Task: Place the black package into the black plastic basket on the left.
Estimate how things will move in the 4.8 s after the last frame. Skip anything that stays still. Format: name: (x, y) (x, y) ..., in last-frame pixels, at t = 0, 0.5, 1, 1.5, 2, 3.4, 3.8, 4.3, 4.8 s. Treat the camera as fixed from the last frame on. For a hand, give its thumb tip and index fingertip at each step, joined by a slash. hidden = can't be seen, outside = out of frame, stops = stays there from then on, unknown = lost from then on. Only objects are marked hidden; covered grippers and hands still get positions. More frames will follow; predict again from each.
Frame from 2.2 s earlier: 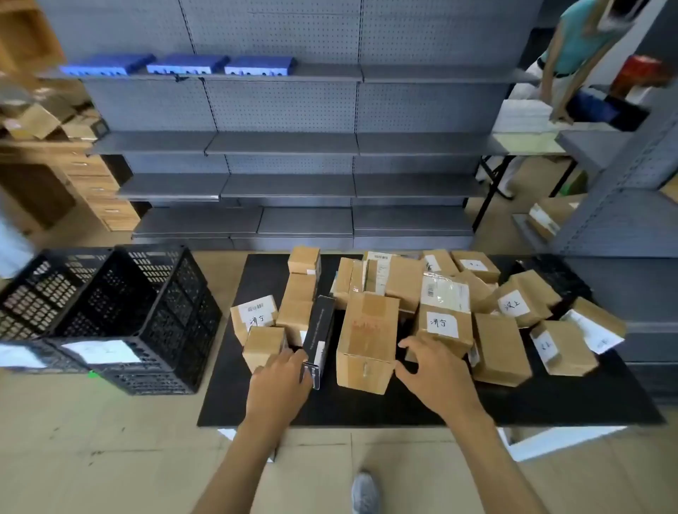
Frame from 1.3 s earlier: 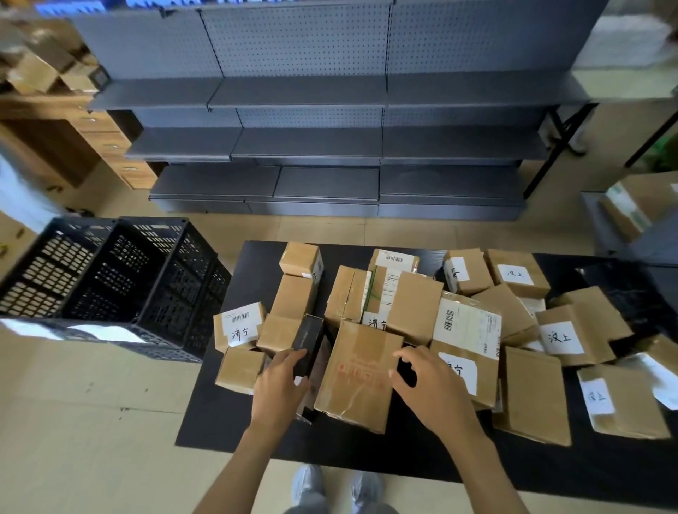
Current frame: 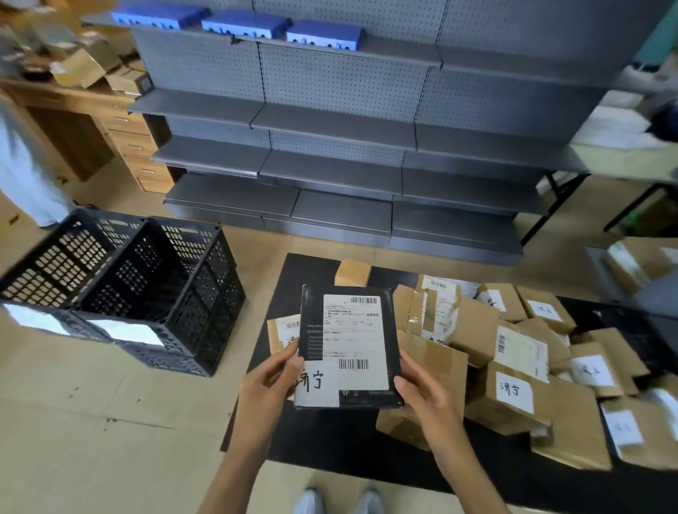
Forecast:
flat black package with white labels: (349, 347) (376, 357) (376, 365) (259, 388) (0, 470) outside outside (81, 236) (120, 253)
left hand: (299, 362)/(298, 342) (322, 367)/(323, 350) (353, 410)/(342, 366) (224, 468)/(200, 434) outside outside outside (52, 244)/(54, 235) (97, 260)/(98, 251)
right hand: (394, 382)/(400, 350) (421, 408)/(429, 372) (440, 407)/(444, 375) (322, 408)/(320, 389) (117, 420)/(126, 391) (22, 249)/(36, 244) (22, 229)/(37, 227) (86, 255)/(104, 243) (90, 270)/(108, 249)

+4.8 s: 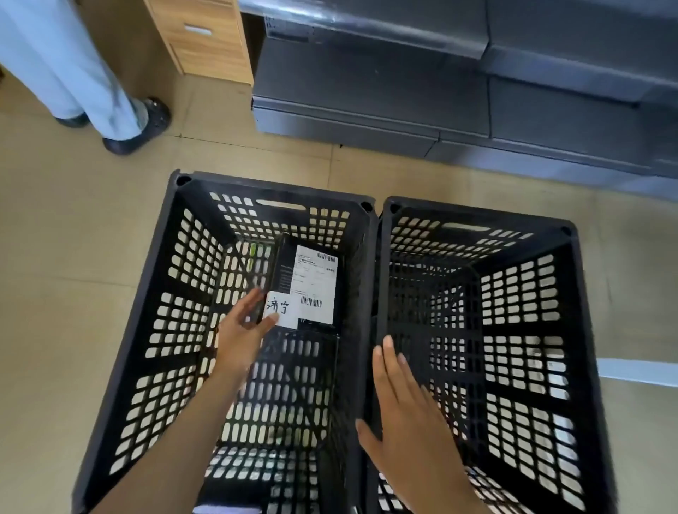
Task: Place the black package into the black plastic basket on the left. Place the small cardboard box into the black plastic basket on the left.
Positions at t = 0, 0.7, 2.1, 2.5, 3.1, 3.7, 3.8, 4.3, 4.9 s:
left hand: (279, 318)/(263, 288) (302, 320)/(274, 282) (255, 511)/(277, 376) unknown
right hand: (353, 412)/(380, 343) (350, 416)/(375, 343) outside/(535, 404) unknown

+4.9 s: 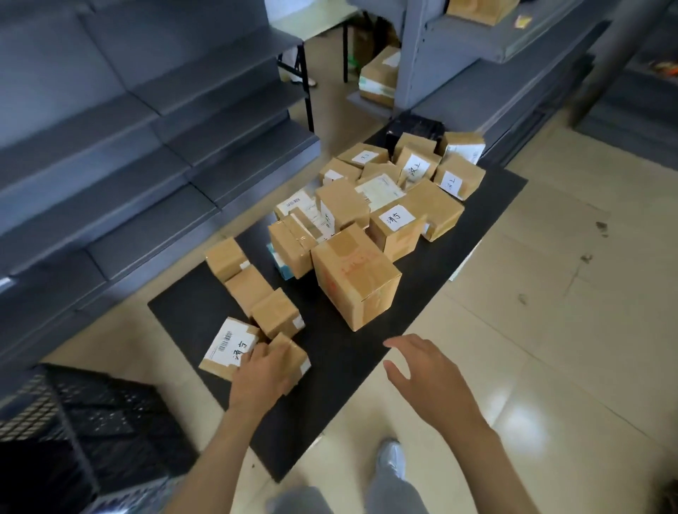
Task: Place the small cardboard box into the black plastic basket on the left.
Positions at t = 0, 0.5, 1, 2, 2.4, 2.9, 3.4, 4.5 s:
small cardboard box with white label: (288, 360) (278, 326) (274, 288) (269, 260) (259, 268) (242, 278) (260, 296) (240, 416)
left hand: (289, 376)/(286, 346) (267, 331)/(239, 298) (257, 309)/(227, 278) (259, 275)/(237, 267) (253, 292)/(223, 280) (233, 309)/(214, 302) (232, 318)/(211, 311) (236, 462)/(213, 459)
right hand: (388, 357)/(384, 339) (326, 295)/(318, 276) (296, 245)/(285, 242) (299, 240)/(292, 219) (292, 251)/(286, 235) (281, 275)/(279, 262) (281, 273)/(276, 259) (288, 329)/(271, 318)

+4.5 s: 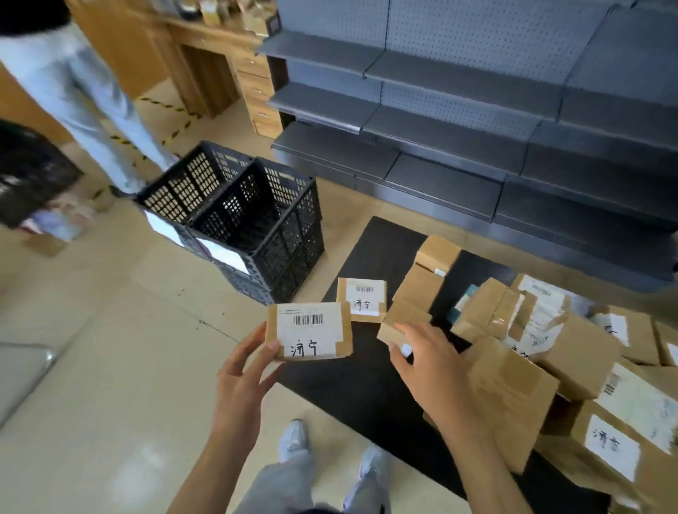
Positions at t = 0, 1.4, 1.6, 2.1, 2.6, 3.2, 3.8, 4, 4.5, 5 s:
small cardboard box with white label: (309, 331) (56, 189) (73, 163) (115, 131) (166, 148) (208, 198) (221, 214) stops
left hand: (274, 344)/(273, 325) (33, 199)/(36, 197) (52, 172)/(54, 168) (100, 136)/(100, 132) (157, 152)/(159, 147) (202, 198)/(203, 197) (218, 217)/(218, 209) (217, 222)/(220, 201) (215, 223)/(221, 201) (205, 226)/(221, 207)
right hand: (392, 345)/(396, 323) (125, 202)/(131, 194) (129, 181)/(137, 175) (150, 152)/(161, 151) (184, 160)/(194, 161) (215, 192)/(230, 182) stops

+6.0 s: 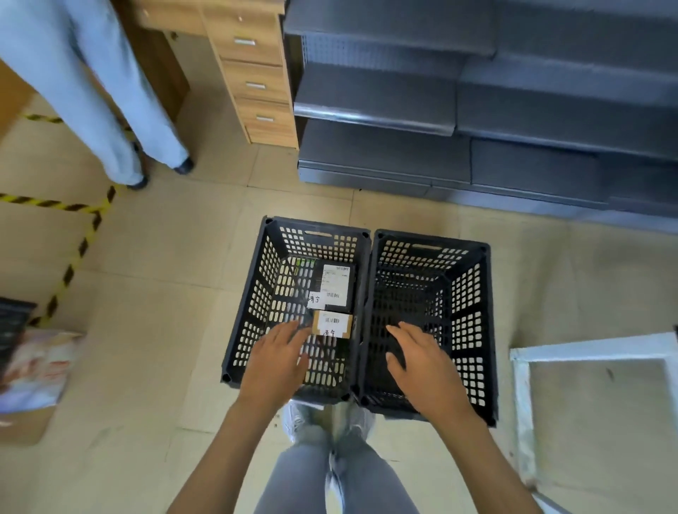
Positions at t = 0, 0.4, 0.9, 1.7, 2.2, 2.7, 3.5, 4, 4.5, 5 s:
left hand: (305, 355)/(310, 328) (304, 380)/(319, 348) (422, 459)/(446, 431) outside outside outside outside outside outside outside
right hand: (389, 350)/(391, 323) (421, 398)/(424, 373) outside outside outside outside outside outside outside outside

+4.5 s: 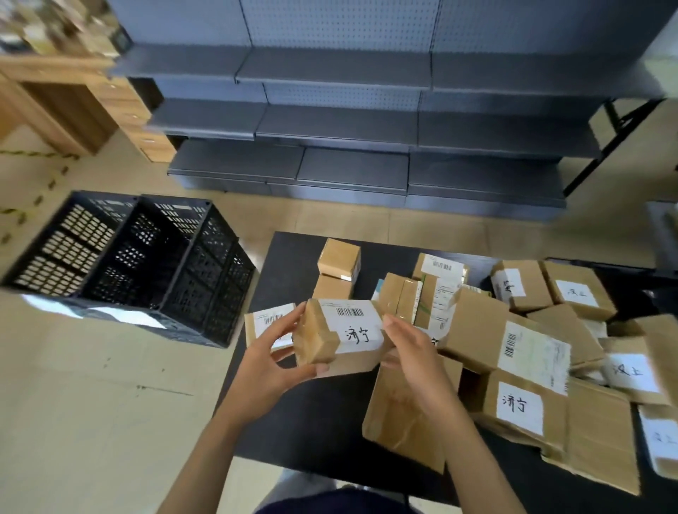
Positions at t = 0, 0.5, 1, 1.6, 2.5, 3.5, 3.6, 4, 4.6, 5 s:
small cardboard box with white label: (341, 336) (345, 317) (320, 317) (295, 330) (325, 380) (229, 432) (174, 442) outside outside outside
left hand: (326, 369)/(308, 309) (313, 320)/(304, 293) (282, 335)/(275, 308) (253, 360)/(243, 330) (284, 391)/(284, 370) (175, 489)/(164, 453) (110, 507)/(99, 474) outside outside outside
right hand: (384, 316)/(381, 307) (378, 322)/(384, 306) (337, 350)/(352, 341) (308, 376)/(323, 370) (360, 386)/(364, 374) (293, 416)/(294, 394) (260, 421)/(266, 396) (51, 466)/(62, 438) outside outside

